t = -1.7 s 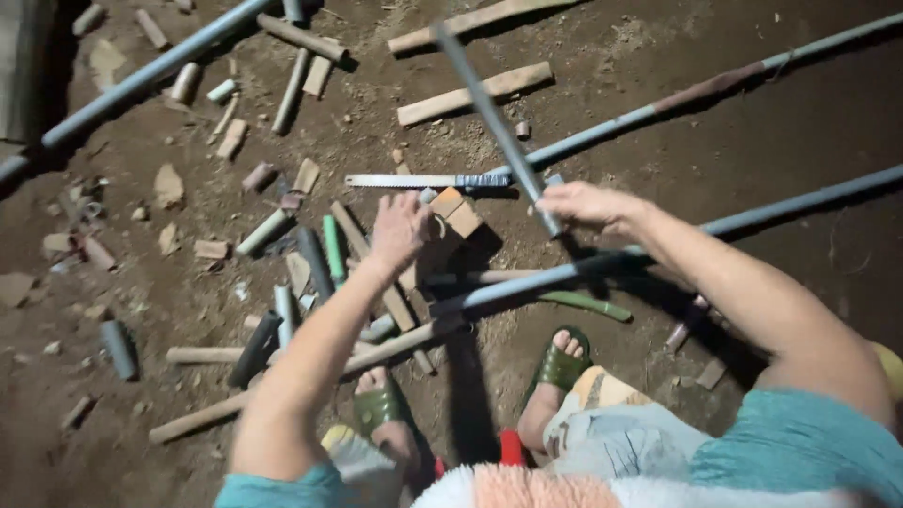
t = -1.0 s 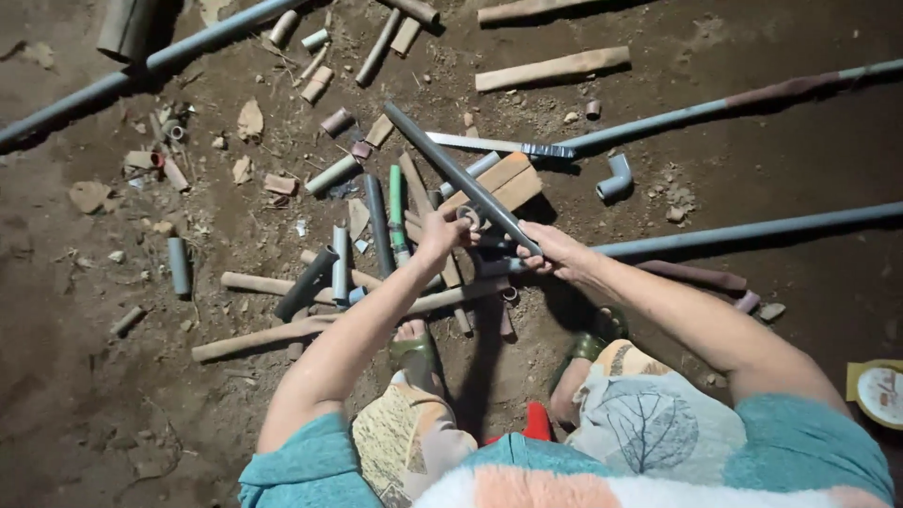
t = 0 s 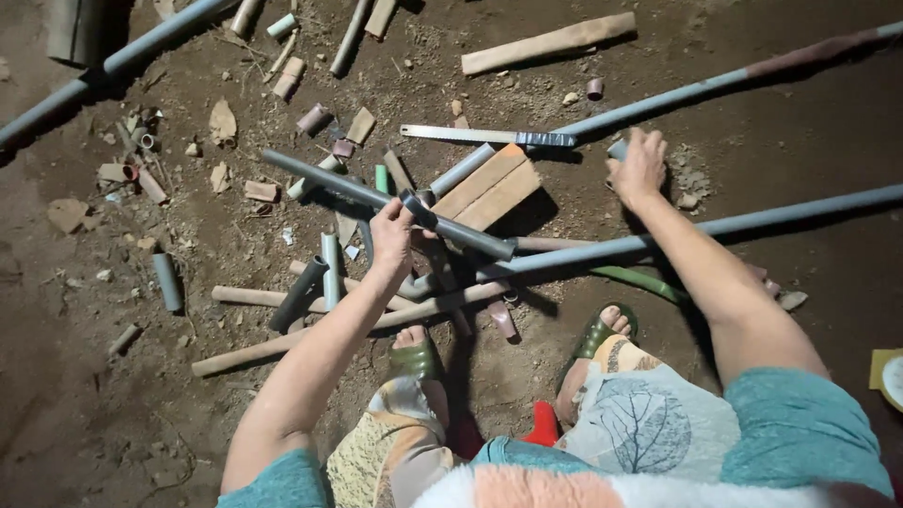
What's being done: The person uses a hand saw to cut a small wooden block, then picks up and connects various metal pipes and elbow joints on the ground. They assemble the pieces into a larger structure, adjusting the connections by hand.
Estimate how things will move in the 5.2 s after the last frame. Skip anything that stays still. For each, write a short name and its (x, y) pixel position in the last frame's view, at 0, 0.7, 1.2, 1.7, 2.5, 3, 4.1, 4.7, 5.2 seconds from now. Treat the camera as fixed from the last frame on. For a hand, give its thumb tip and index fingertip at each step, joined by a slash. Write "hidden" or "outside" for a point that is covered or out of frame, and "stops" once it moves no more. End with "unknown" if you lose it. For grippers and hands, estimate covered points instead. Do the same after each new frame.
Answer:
dark grey straight pipe: (388, 205) (366, 207) (359, 205) (364, 235) (350, 235) (363, 245) (390, 209) (416, 219) (398, 249)
black tape roll: (418, 209) (402, 199) (411, 204) (401, 224) (387, 222) (389, 230) (407, 204) hidden hidden
blue-grey elbow fitting: (619, 150) (537, 196) (558, 195) (603, 201) stops
hand saw with dark handle: (488, 135) (488, 135) (488, 135) (490, 136) (624, 194) stops
short light blue pipe: (461, 169) (461, 169) (461, 169) (461, 169) (461, 169) (452, 181) (514, 165) (517, 189) (542, 206)
left hand: (423, 199)/(422, 200) (397, 191)/(401, 196) (403, 195)/(403, 199) (394, 218)/(396, 221) (378, 218)/(383, 224) (384, 227)/(387, 229) (411, 200)/(412, 202) (491, 233)/(487, 193) (483, 231)/(487, 199)
right hand: (606, 163)/(627, 140) (529, 195)/(549, 180) (551, 192)/(562, 175) (563, 158)/(573, 128) (687, 231)/(690, 231) (472, 178)/(477, 167) (497, 192)/(503, 181) (508, 218)/(507, 196) (542, 219)/(543, 196)

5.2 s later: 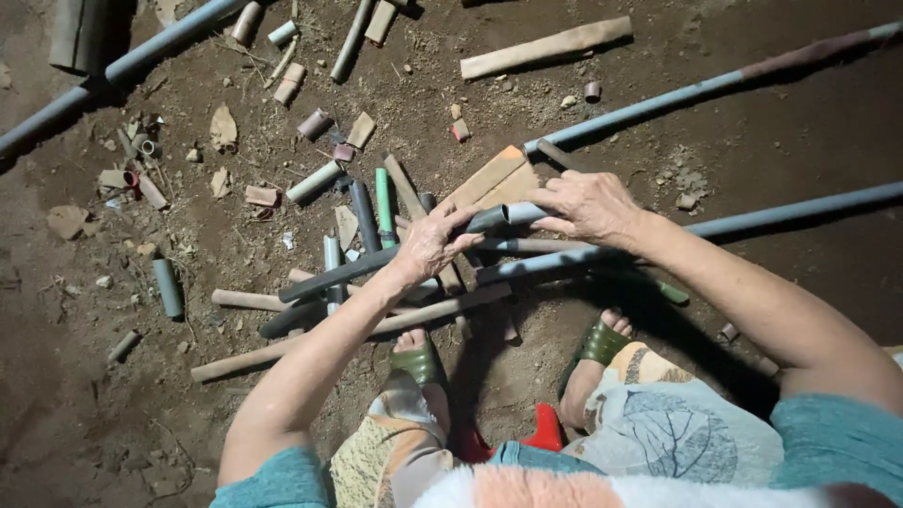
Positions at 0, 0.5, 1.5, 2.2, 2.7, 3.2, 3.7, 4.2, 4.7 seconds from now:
dark grey straight pipe: (394, 255) (364, 260) (367, 245) (377, 253) (426, 278) (359, 274) (359, 276) (337, 270) (340, 286)
short light blue pipe: (536, 212) (533, 223) (559, 231) (570, 220) stops
green pipe with grey elbow: (385, 219) (385, 219) (385, 219) (430, 233) (496, 259) (556, 196) (580, 200) (527, 238) (551, 229)
left hand: (478, 237)/(482, 205) (475, 252)/(483, 213) (394, 239)/(371, 238) (431, 248)/(423, 240) (490, 273)/(484, 260) (442, 252)/(436, 235) (451, 262)/(444, 245) (448, 261)/(448, 251) (458, 269)/(443, 261)
right hand: (537, 225)/(537, 201) (529, 238)/(535, 217) (568, 241)/(562, 226) (504, 225)/(498, 221) (487, 246)/(480, 245) (549, 203)/(536, 184) (543, 223)/(542, 210) (519, 252)/(519, 248) (548, 194)/(538, 187)

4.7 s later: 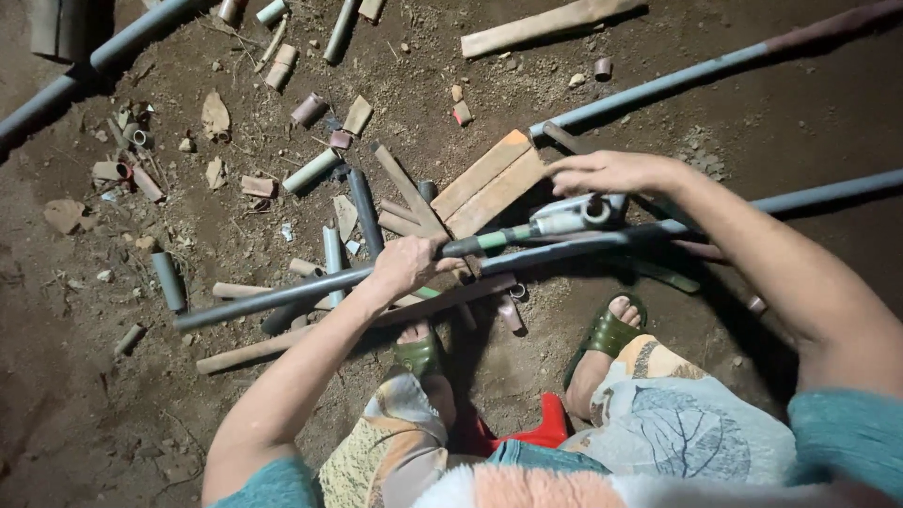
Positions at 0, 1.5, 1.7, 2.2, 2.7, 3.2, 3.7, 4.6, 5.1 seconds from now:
dark grey straight pipe: (336, 282) (334, 278) (336, 285) (387, 218) (384, 209) (403, 204) (415, 222) (327, 297) (301, 173)
green pipe with grey elbow: (553, 224) (537, 213) (535, 213) (527, 44) outside outside (563, 72) (527, 178) outside
left hand: (457, 263)/(442, 254) (462, 254)/(441, 246) (464, 254)/(445, 248) (454, 187)/(437, 196) (445, 177)/(418, 150) (442, 176)/(418, 149) (494, 198)/(474, 193) (456, 237)/(453, 228) (203, 18)/(206, 32)
right hand: (550, 185)/(541, 176) (547, 180)/(541, 201) (542, 176)/(537, 198) (562, 124)/(541, 74) (457, 49)/(447, 35) (429, 83)/(410, 47) (514, 99)/(498, 120) (491, 162)/(496, 195) (399, 214)/(381, 157)

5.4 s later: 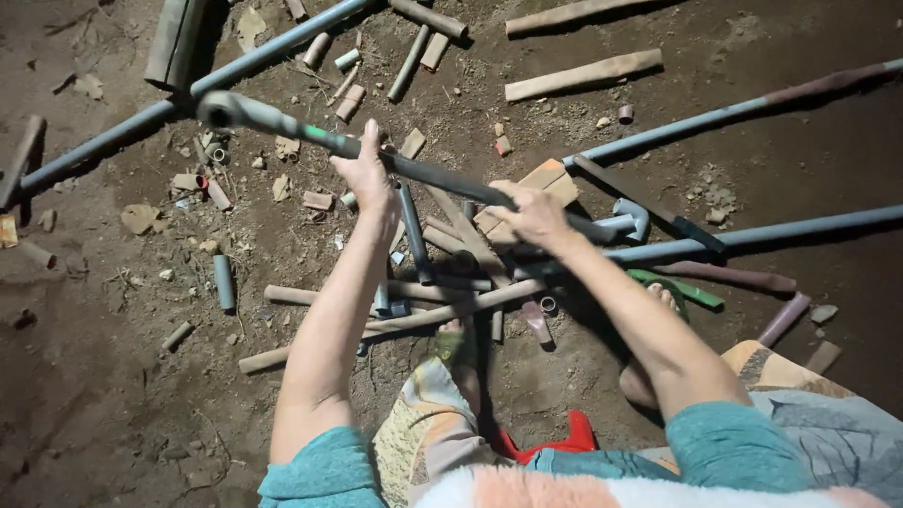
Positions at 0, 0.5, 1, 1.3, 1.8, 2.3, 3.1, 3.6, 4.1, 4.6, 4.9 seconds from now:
dark grey straight pipe: (480, 192) (567, 151) (537, 146) (526, 144) (511, 156) (496, 179) (474, 160) (477, 173) (448, 194) (447, 200) (438, 203)
hand saw with dark handle: (649, 205) (640, 208) (633, 211) (655, 192) (747, 205) stops
green pipe with grey elbow: (268, 120) (385, 164) (388, 208) (379, 207) (365, 220) (353, 238) (350, 212) (353, 202) (309, 223) (302, 220) (265, 227)
long blue pipe with reddish section: (768, 100) (768, 100) (768, 100) (768, 100) (768, 100) (787, 86) (781, 108) (787, 101) (783, 100) (776, 109) (773, 112)
left hand: (368, 117)/(349, 135) (376, 148)/(347, 150) (379, 196)/(360, 204) (369, 197)/(351, 204) (352, 207)/(333, 213) (345, 229)/(327, 229) (462, 183)/(454, 159) (446, 200)/(445, 181) (423, 220)/(421, 203) (419, 222)/(417, 206) (409, 220)/(409, 202)
right hand: (488, 210)/(489, 186) (568, 163)/(573, 147) (584, 185)/(597, 176) (620, 193)/(628, 181) (607, 182)/(608, 154) (627, 147)/(627, 142) (609, 181)/(612, 166) (615, 155)/(615, 137) (615, 154)/(616, 137) (610, 166)/(610, 149) (606, 166)/(608, 152)

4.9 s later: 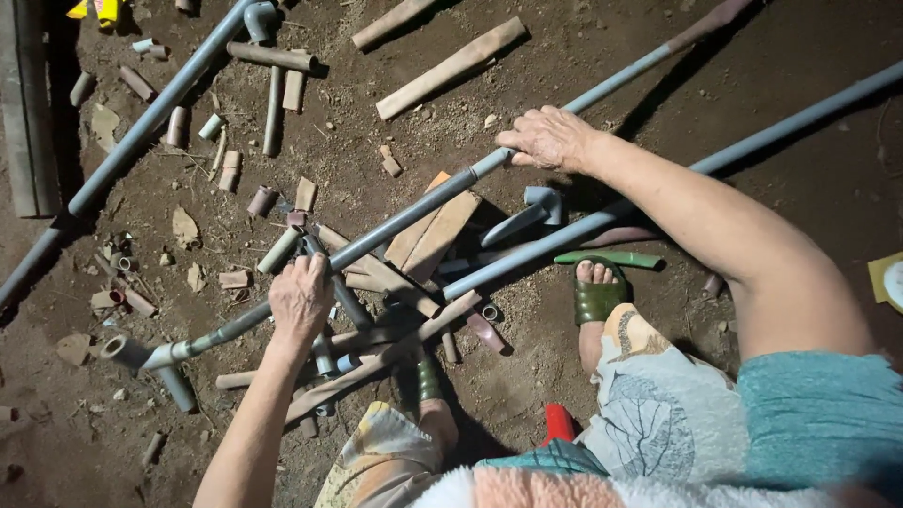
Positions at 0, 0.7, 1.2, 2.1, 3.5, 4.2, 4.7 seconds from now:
dark grey straight pipe: (353, 253) (369, 277) (387, 268) (412, 275) (375, 291) (387, 256) (395, 255)
green pipe with grey elbow: (167, 354) (210, 399) (250, 368) (282, 350) (229, 389) (262, 288) (261, 292)
long blue pipe with reddish section: (670, 47) (671, 46) (678, 45) (685, 58) (681, 59) (662, 74) (662, 74)
left hand: (329, 280)/(320, 264) (373, 295)/(354, 298) (371, 265)/(368, 302) (503, 229)/(506, 200) (482, 226)/(474, 210) (481, 239)/(480, 215) (493, 231)/(484, 201)
right hand: (512, 161)/(509, 144) (500, 181)/(498, 162) (502, 198)/(487, 181) (517, 218)/(507, 197) (507, 203)/(507, 187) (487, 227)/(485, 224) (505, 216)/(503, 211)

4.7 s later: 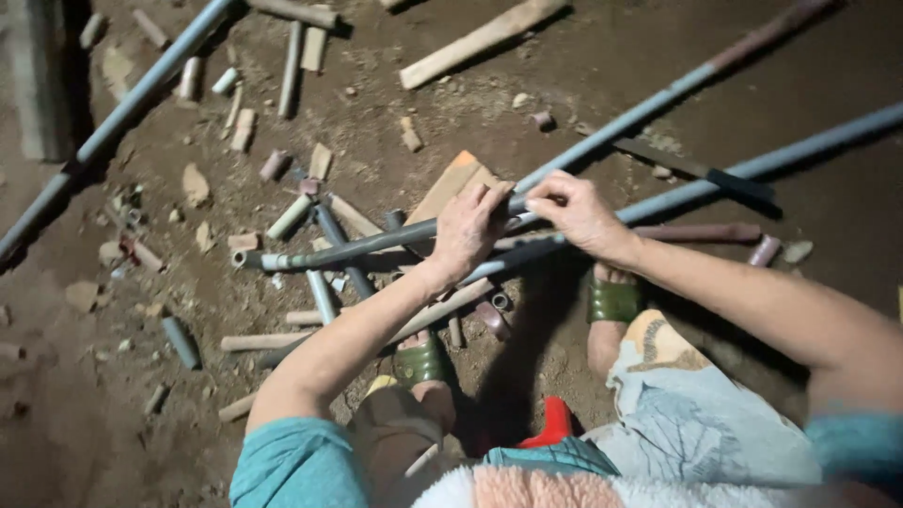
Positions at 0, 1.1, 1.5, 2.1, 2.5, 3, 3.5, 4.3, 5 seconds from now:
dark grey straight pipe: (409, 234) (423, 239) (421, 235) (382, 256) (367, 262) (390, 259) (404, 269) (396, 189) (392, 202)
green pipe with grey elbow: (271, 261) (271, 283) (269, 281) (239, 382) (192, 359) (223, 353) (235, 365) (210, 227) (257, 276)
long blue pipe with reddish section: (713, 66) (713, 66) (713, 66) (714, 65) (720, 37) (721, 41) (723, 42) (720, 39) (710, 46)
left hand: (512, 219)/(507, 187) (499, 225)/(498, 214) (500, 221)/(498, 202) (463, 205)/(459, 176) (460, 215)/(460, 196) (472, 214)/(477, 208) (483, 226)/(490, 224) (477, 177)/(486, 157) (428, 197)/(435, 165)
right hand: (527, 204)/(525, 199) (551, 211)/(550, 207) (547, 197)/(550, 198) (585, 153)/(583, 146) (600, 119)/(581, 116) (598, 122)/(582, 118) (540, 188)/(527, 169) (504, 177)/(504, 158) (544, 142)/(542, 115)

